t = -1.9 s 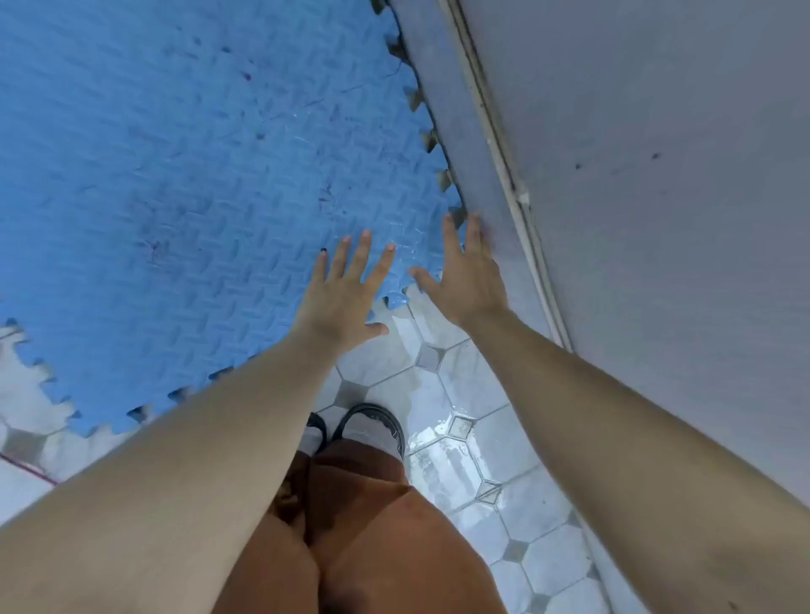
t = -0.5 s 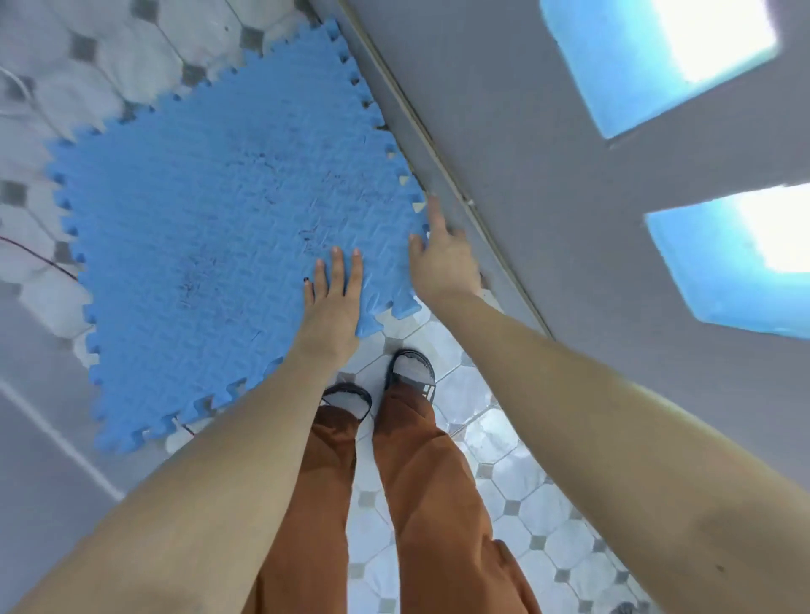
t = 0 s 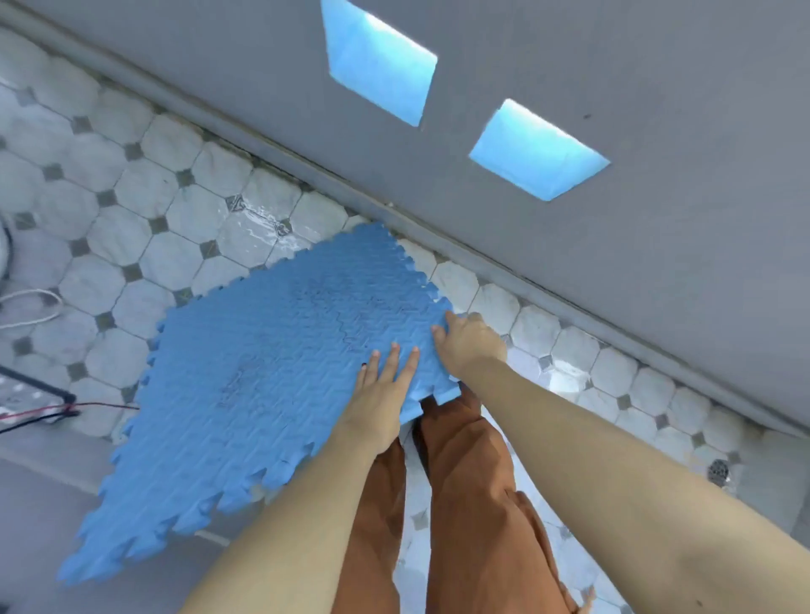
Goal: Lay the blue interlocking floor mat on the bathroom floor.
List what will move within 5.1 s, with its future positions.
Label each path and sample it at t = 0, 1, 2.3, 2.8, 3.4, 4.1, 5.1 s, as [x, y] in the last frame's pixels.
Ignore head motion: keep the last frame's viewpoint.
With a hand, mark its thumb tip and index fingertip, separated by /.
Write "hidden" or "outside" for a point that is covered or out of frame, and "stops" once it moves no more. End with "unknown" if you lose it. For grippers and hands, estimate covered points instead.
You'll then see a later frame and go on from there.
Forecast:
blue interlocking foam mat: [272, 373] [726, 601] [643, 504] [639, 466] stops
dark blue rag: hidden hidden hidden hidden hidden outside [638, 388]
left hand: [382, 404]/[413, 340] outside [596, 457]/[627, 434] [657, 501]/[701, 492] unknown
right hand: [439, 323]/[451, 318] outside [558, 602]/outside [605, 603]/outside unknown

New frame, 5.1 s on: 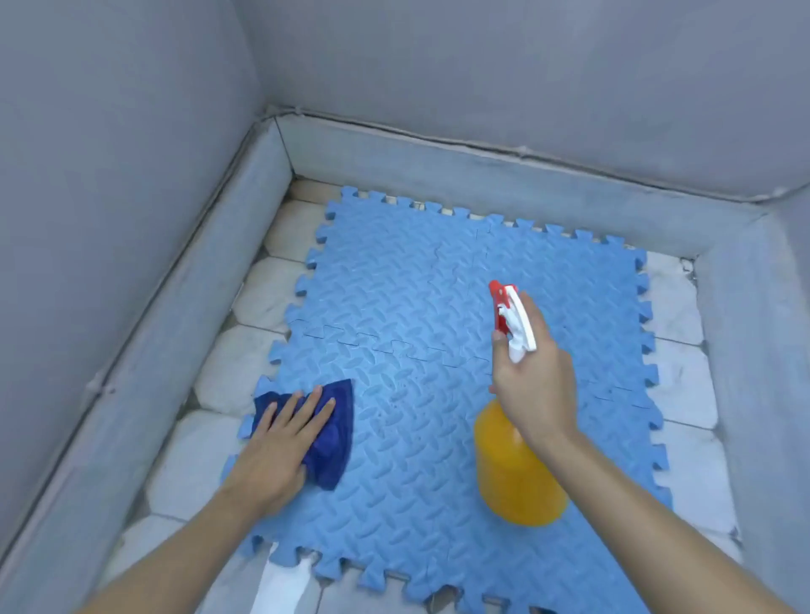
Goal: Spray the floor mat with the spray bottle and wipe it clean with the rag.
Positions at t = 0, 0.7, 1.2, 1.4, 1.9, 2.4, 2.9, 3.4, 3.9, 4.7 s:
dark blue rag: [310, 430] [293, 404] [284, 411] [284, 414] [281, 415] [281, 413] [286, 416] [358, 409] [510, 433] [522, 444]
orange spray bottle: [519, 437] [505, 445] [529, 504] [539, 536] outside [568, 569] [613, 527] outside outside outside
left hand: [288, 466]/[329, 401] [287, 434]/[295, 372] [314, 409]/[300, 368] [315, 412]/[300, 369] [319, 408]/[299, 367] [318, 413]/[301, 372] [326, 414]/[304, 368] [379, 381]/[382, 357] [517, 416]/[519, 388] [522, 427]/[518, 387]
right hand: [499, 332]/[529, 286] [444, 331]/[452, 340] [452, 372]/[465, 400] [453, 405]/[467, 426] [408, 549]/[449, 576] [562, 420]/[551, 452] [642, 396]/[620, 421] [611, 523]/[616, 562] outside outside

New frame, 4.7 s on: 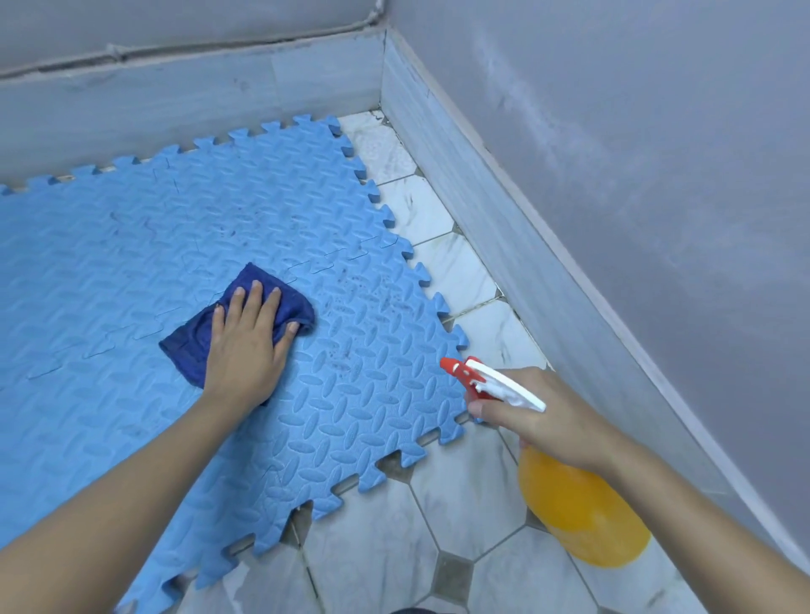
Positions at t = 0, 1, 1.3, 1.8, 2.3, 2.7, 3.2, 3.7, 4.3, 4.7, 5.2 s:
dark blue rag: [238, 329] [287, 347] [287, 347] [217, 316] [237, 204] [269, 312] [75, 429] [28, 370] [33, 225] [30, 199] [111, 326]
orange spray bottle: [572, 487] [553, 354] stops
left hand: [291, 324]/[272, 292] [513, 249]/[484, 169] [372, 180]/[323, 101] [287, 332]/[270, 292] [283, 217]/[272, 191] [312, 334]/[313, 302] [103, 449]/[101, 402] [99, 355]/[81, 322] [124, 223]/[99, 202] [110, 226]/[98, 198] [156, 354]/[160, 317]
right hand: [474, 403]/[495, 419] [726, 316]/[713, 260] [574, 134]/[664, 41] [352, 259]/[367, 229] [358, 253]/[382, 220] [352, 255]/[376, 221] [351, 263]/[374, 227] [216, 361]/[214, 309] [224, 300]/[216, 261] [233, 297]/[232, 259] [236, 294]/[233, 259]

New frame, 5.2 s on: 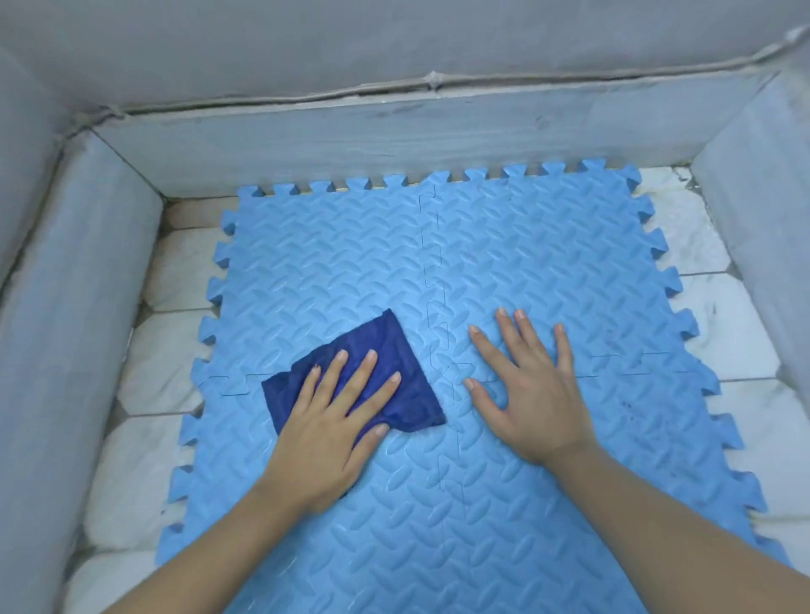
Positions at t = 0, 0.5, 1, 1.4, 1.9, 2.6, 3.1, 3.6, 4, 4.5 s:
dark blue rag: [354, 386] [236, 469] [345, 394] [602, 347] [644, 358] [552, 596] [634, 516] [382, 596] outside outside
left hand: [381, 424]/[391, 377] [289, 454]/[290, 399] [380, 368]/[369, 326] [606, 356]/[609, 316] [624, 399]/[632, 358] outside/[574, 588] [653, 533]/[649, 469] [393, 598]/[405, 524] outside [231, 585]/[226, 516]
right hand: [474, 380]/[477, 331] [442, 415]/[440, 355] [723, 479]/[731, 445] [714, 477]/[713, 428] [716, 466]/[703, 421] [713, 466]/[709, 420] [719, 500]/[707, 428] [642, 526]/[649, 467] [611, 515]/[637, 461] [582, 535]/[595, 467]

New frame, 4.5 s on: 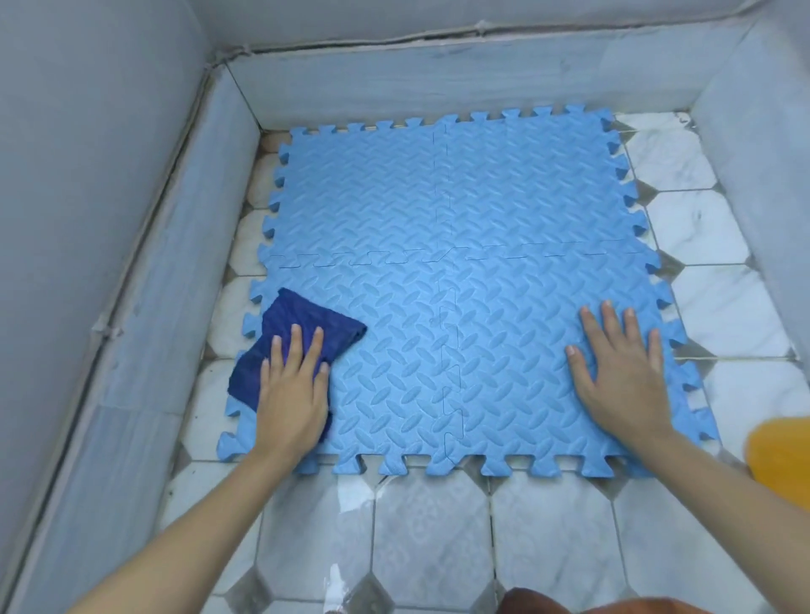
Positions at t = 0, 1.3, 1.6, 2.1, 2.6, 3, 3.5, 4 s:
dark blue rag: [294, 354] [355, 333] [466, 315] [415, 191] [443, 274] [435, 169] [408, 222] [440, 259]
left hand: [322, 364]/[315, 330] [381, 353]/[382, 321] [494, 359]/[498, 314] [422, 212]/[408, 185] [457, 316]/[464, 284] [450, 201]/[442, 174] [418, 250]/[412, 220] [468, 300]/[463, 261]
right hand: [576, 348]/[590, 312] [578, 349]/[590, 312] [531, 316]/[534, 280] [537, 273]/[555, 244] [538, 277]/[554, 250] [523, 246]/[525, 215] stops

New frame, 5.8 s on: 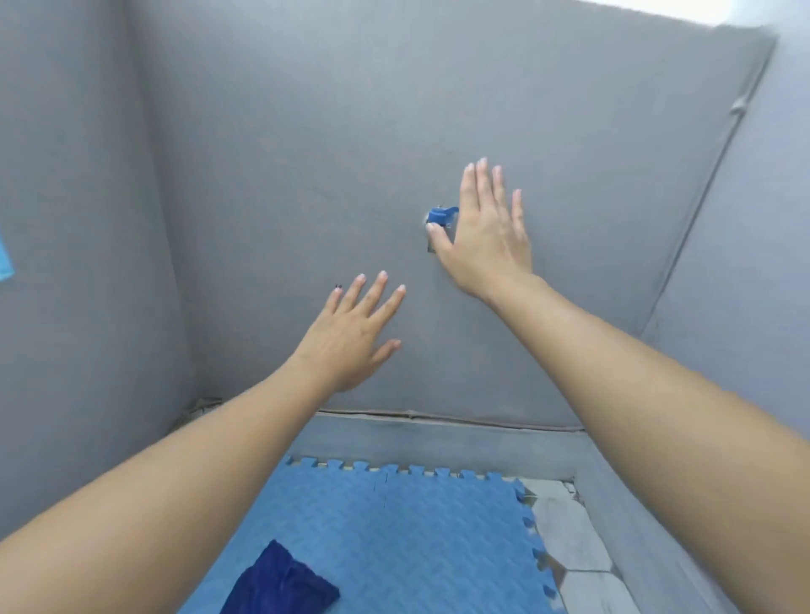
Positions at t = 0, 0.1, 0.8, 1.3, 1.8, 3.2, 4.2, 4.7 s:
dark blue rag: [278, 585] [278, 585] [278, 585] [278, 585] [278, 585] [432, 470] [382, 568] outside
left hand: [399, 337]/[400, 282] [413, 322]/[413, 266] [365, 372]/[354, 325] [363, 382]/[352, 335] [362, 403]/[349, 357] [412, 499]/[404, 473] outside/[382, 594] outside
right hand: [434, 219]/[477, 163] [449, 225]/[483, 174] [450, 262]/[490, 202] [438, 264]/[488, 202] [412, 265]/[485, 203] [523, 590]/[526, 558] [527, 594]/[531, 559] [513, 588]/[525, 558]

